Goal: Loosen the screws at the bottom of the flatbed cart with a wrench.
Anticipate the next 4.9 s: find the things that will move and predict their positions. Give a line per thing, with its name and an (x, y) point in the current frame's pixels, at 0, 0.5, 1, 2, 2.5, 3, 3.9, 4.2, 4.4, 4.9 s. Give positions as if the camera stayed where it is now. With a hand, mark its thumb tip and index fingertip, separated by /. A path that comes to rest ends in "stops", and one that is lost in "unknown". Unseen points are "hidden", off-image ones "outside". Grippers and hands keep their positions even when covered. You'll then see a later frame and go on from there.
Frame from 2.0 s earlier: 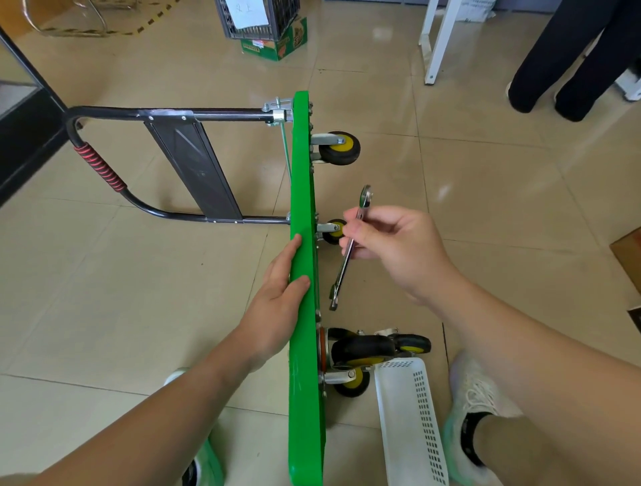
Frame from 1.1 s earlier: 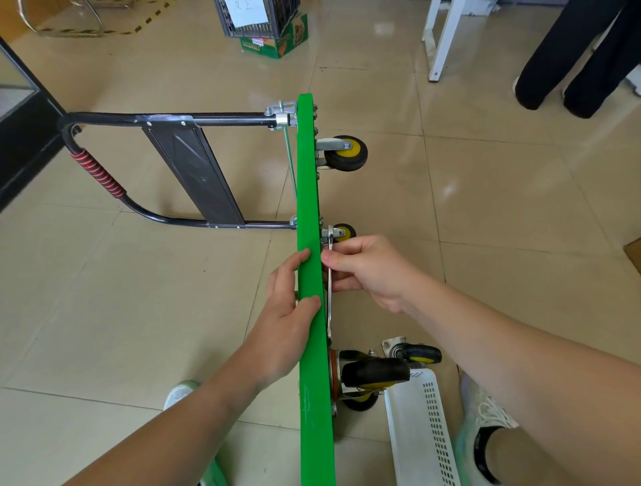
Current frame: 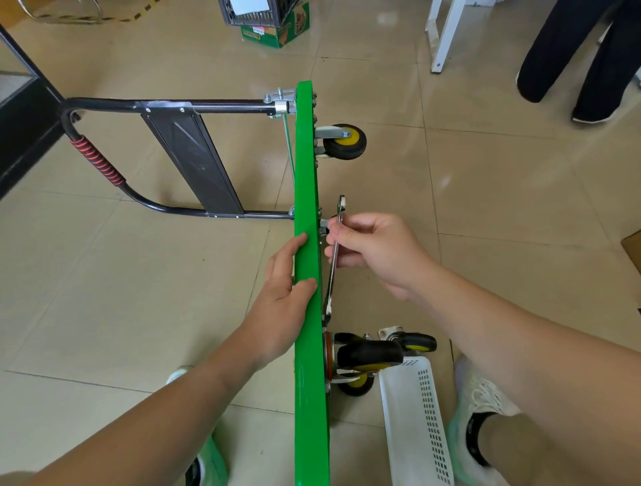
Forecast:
silver metal wrench: (335, 260) (327, 267) (331, 315) (327, 264) (332, 276) (354, 252) (329, 268) (331, 348) (350, 282) (333, 259)
right hand: (331, 229)/(326, 230) (320, 241)/(315, 240) (321, 320)/(319, 296) (320, 236)/(316, 236) (323, 292)/(318, 274) (353, 231)/(350, 216) (323, 255)/(319, 242) (326, 337)/(321, 324) (347, 281)/(344, 257) (329, 230)/(325, 230)

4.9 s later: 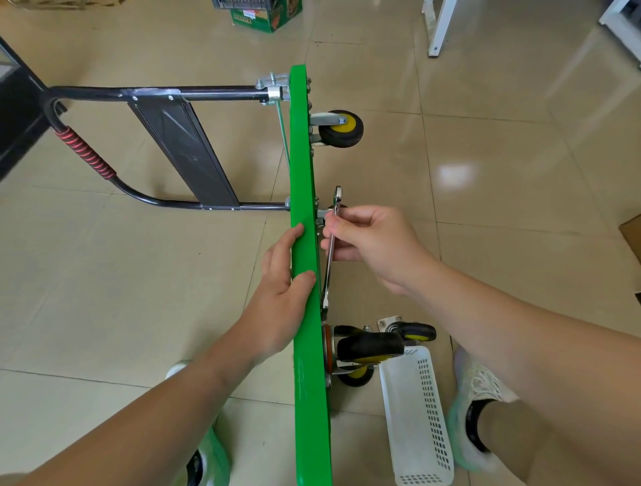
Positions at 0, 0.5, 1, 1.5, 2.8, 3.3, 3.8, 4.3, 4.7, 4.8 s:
silver metal wrench: (332, 252) (328, 255) (328, 258) (343, 272) (360, 228) (327, 268) (322, 281) (323, 277) (330, 273) (330, 271)
left hand: (309, 268)/(302, 222) (305, 270)/(303, 226) (303, 271)/(301, 226) (312, 266)/(303, 224) (310, 268)/(305, 224) (309, 273)/(309, 223) (306, 274)/(308, 225) (321, 261)/(306, 223) stops
right hand: (327, 222)/(322, 222) (323, 231)/(318, 227) (323, 239)/(320, 230) (337, 288)/(332, 260) (359, 212)/(357, 200) (322, 248)/(319, 243) (315, 260)/(313, 262) (315, 261)/(310, 261) (323, 258)/(318, 252) (325, 258)/(319, 251)

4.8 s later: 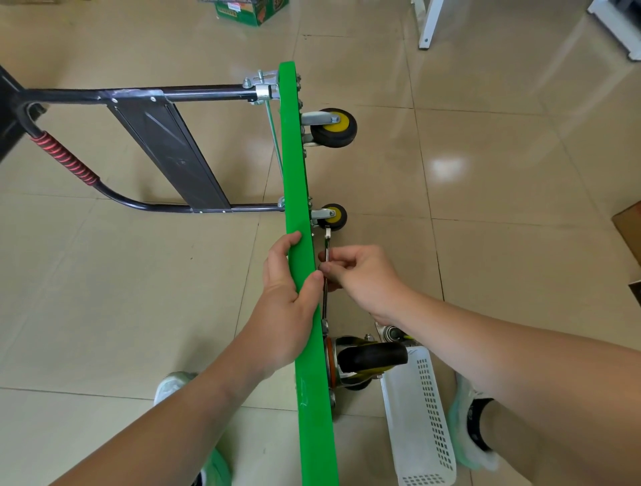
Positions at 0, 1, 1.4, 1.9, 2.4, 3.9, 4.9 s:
silver metal wrench: (327, 280) (333, 269) (324, 282) (321, 293) (321, 293) (323, 286) (331, 282)
right hand: (320, 265)/(314, 259) (327, 248)/(329, 249) (313, 256)/(315, 260) (312, 273)/(309, 279) (313, 274)/(309, 279) (317, 268)/(315, 271) (325, 274)/(323, 260)

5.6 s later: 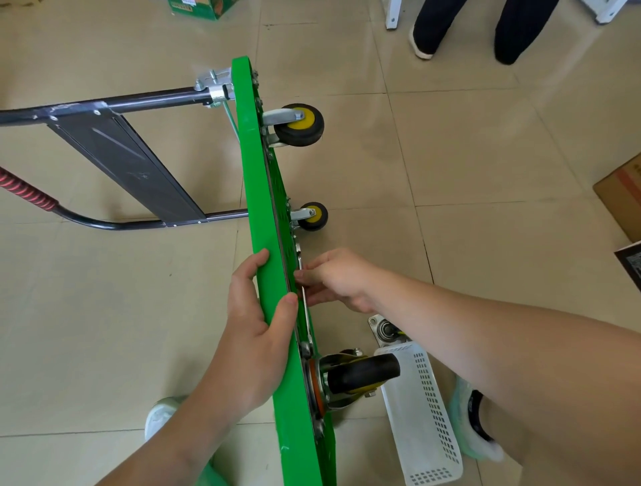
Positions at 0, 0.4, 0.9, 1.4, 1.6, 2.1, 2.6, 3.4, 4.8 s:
silver metal wrench: (303, 296) (307, 298) (303, 305) (304, 298) (309, 299) (310, 283) (304, 305) (305, 295) (301, 296)
right hand: (291, 279)/(295, 277) (298, 276)/(297, 277) (293, 287)/(295, 286) (300, 296)/(290, 282) (304, 295)/(298, 281) (300, 264)/(301, 265) (292, 287)/(293, 290) (299, 289)/(294, 275) (290, 283)/(288, 280)

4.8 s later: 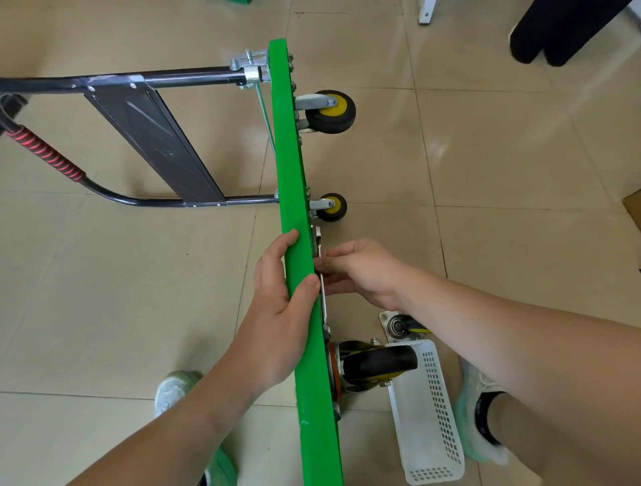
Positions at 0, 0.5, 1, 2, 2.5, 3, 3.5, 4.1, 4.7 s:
silver metal wrench: (322, 281) (331, 284) (329, 271) (333, 276) (329, 276) (328, 287) (323, 282) (345, 252) (320, 282)
right hand: (312, 267)/(310, 264) (328, 279)/(323, 265) (323, 250)/(320, 252) (332, 267)/(329, 255) (321, 256)/(320, 255) (322, 269)/(321, 272) (315, 263)/(315, 264) (343, 242)/(341, 232) (313, 261)/(311, 262)

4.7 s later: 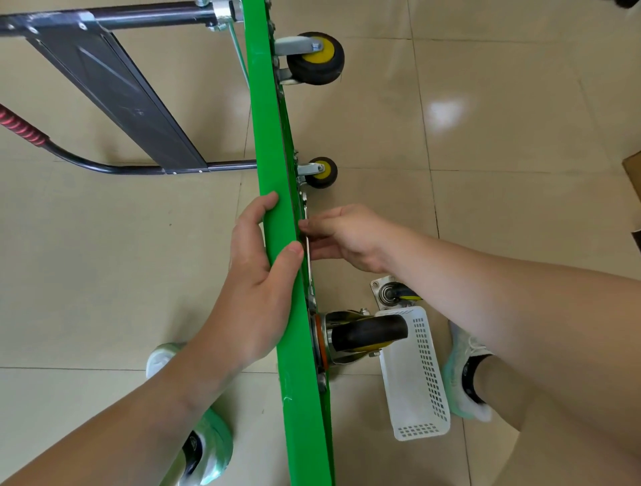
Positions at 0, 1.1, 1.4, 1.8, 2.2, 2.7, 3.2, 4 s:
silver metal wrench: (307, 251) (314, 251) (317, 246) (317, 246) (309, 259) (314, 250) (320, 222) (319, 257)
right hand: (298, 228)/(297, 230) (310, 245)/(304, 232) (313, 235)/(308, 220) (307, 225)/(311, 223) (300, 241)/(300, 242) (311, 246)/(306, 230) (315, 209)/(312, 199) (314, 238)/(315, 240)

